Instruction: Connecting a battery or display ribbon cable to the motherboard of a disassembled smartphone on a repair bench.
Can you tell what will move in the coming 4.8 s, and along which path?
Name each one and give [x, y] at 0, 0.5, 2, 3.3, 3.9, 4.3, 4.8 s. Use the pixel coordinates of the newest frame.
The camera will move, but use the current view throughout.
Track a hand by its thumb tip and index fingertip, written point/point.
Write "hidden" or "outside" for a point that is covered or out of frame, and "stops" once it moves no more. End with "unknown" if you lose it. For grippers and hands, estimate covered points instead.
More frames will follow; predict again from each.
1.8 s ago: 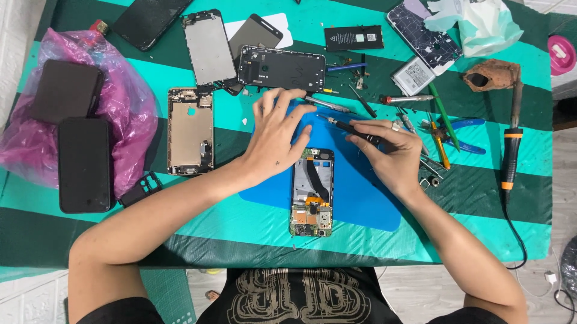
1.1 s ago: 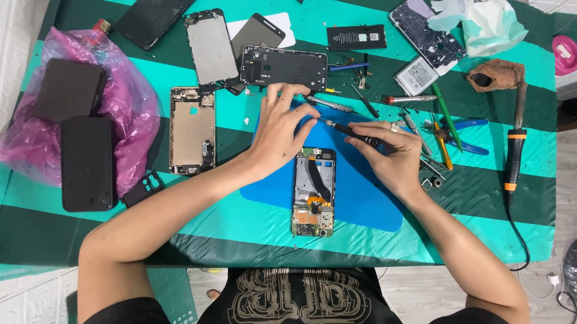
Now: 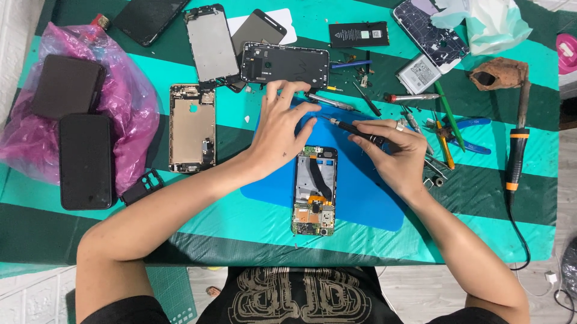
black precision screwdriver: [359, 131] [362, 133] [361, 139] [313, 134] [311, 136] [311, 136] [306, 137]
left hand: [311, 117]/[318, 114] [316, 119]/[320, 120] [312, 140]/[313, 143] [273, 144]/[290, 151] [276, 146]/[288, 151] [277, 145]/[290, 151] [280, 144]/[286, 150]
right hand: [352, 137]/[357, 125] [354, 138]/[359, 126] [361, 148]/[369, 134] [304, 139]/[307, 128] [303, 141]/[305, 130] [302, 142]/[304, 131] [303, 142]/[297, 120]

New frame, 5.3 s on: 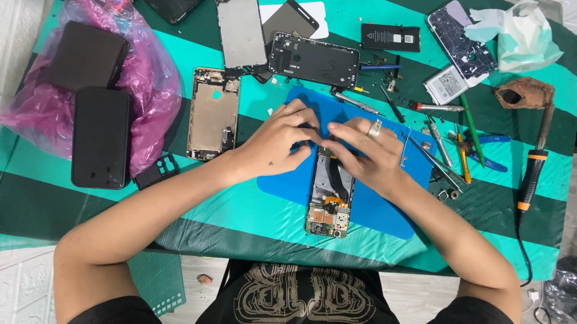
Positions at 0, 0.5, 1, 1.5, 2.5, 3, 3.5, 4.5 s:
left hand: [306, 142]/[313, 147] [308, 141]/[311, 147] [306, 141]/[310, 147] [306, 140]/[313, 147] [304, 141]/[310, 148] [306, 140]/[311, 147] [308, 147]/[311, 147] [311, 154]/[314, 147]
right hand: [329, 140]/[331, 125] [330, 142]/[327, 126] [321, 144]/[325, 129] [321, 144]/[324, 124] [321, 144]/[327, 128] [323, 146]/[324, 135] [327, 141]/[328, 124] [328, 137]/[335, 112]

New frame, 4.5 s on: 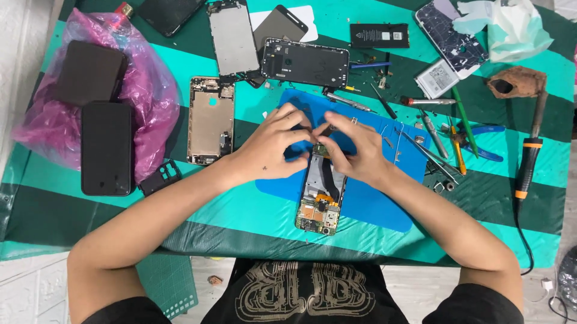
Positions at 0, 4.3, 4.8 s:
black precision screwdriver: [330, 134] [373, 159] [375, 156]
right hand: [320, 137]/[324, 112] [364, 153]/[355, 138] [369, 153]/[362, 136]

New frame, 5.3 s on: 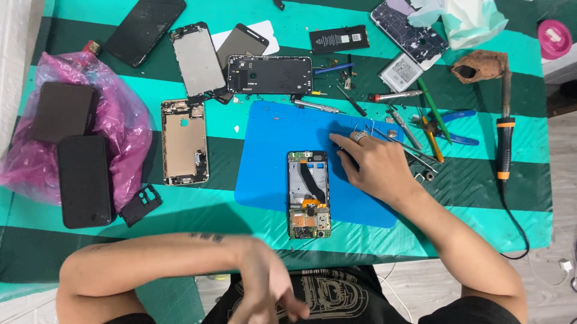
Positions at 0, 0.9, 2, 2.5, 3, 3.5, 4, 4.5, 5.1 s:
black precision screwdriver: [350, 159] [337, 168] [349, 156] [350, 161] [364, 163] [368, 167] stops
opened smartphone with exposed motherboard: [308, 194] [308, 194] [310, 194] [300, 189] [306, 168] [306, 165] stops
left hand: [311, 309]/outside [278, 127]/[295, 133] [284, 173]/[326, 178] [272, 198]/[296, 162] [297, 193]/[290, 154] [299, 189]/[318, 162] [295, 182]/[312, 148] [295, 181]/[311, 151] [295, 182]/[310, 153]
right hand: [341, 152]/[333, 134] [325, 163]/[322, 159] [348, 148]/[346, 146] [350, 165]/[348, 149] [361, 162]/[351, 136] [352, 165]/[348, 139] [354, 147]/[353, 145] [358, 148]/[358, 141] [356, 143]/[355, 139]

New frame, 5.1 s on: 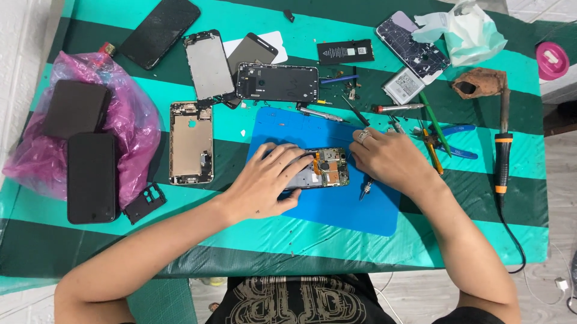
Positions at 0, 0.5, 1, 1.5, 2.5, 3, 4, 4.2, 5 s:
thin white antenna cable: hidden hidden hidden hidden hidden [374, 147] [362, 147] [354, 162] [328, 184]
left hand: [297, 188]/[312, 161] [297, 188]/[313, 160] [297, 188]/[312, 160] [297, 188]/[312, 160] [296, 188]/[312, 160] [297, 189]/[312, 160] [298, 190]/[312, 154] [299, 192]/[311, 152] [304, 185]/[304, 186]
right hand: [356, 153]/[356, 149] [361, 148]/[360, 150] [354, 148]/[360, 150] [356, 151]/[365, 157] [353, 150]/[356, 144] [358, 150]/[360, 137] [368, 149]/[366, 144] [360, 164]/[357, 157] [335, 183]/[334, 180]

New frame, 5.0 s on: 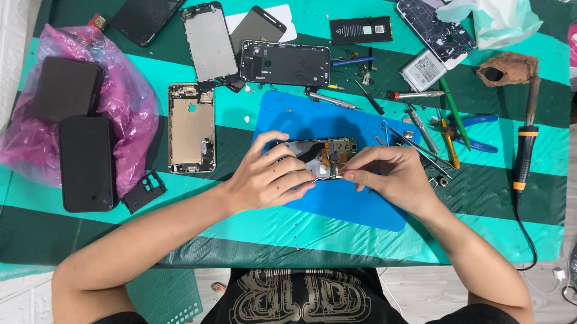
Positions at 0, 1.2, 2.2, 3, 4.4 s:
opened smartphone with exposed motherboard: [315, 159] [314, 161] [309, 169] [320, 153] [324, 188]
thin white antenna cable: [337, 176] [328, 176] [360, 147] [367, 140] [335, 177]
left hand: [312, 178]/[312, 179] [307, 169]/[305, 172] [301, 198]/[314, 138] [319, 175]/[308, 128] [307, 170]/[326, 139]
right hand: [345, 176]/[344, 173] [339, 173]/[339, 178] [367, 152]/[366, 150] [372, 146]/[368, 146] [354, 181]/[347, 182]

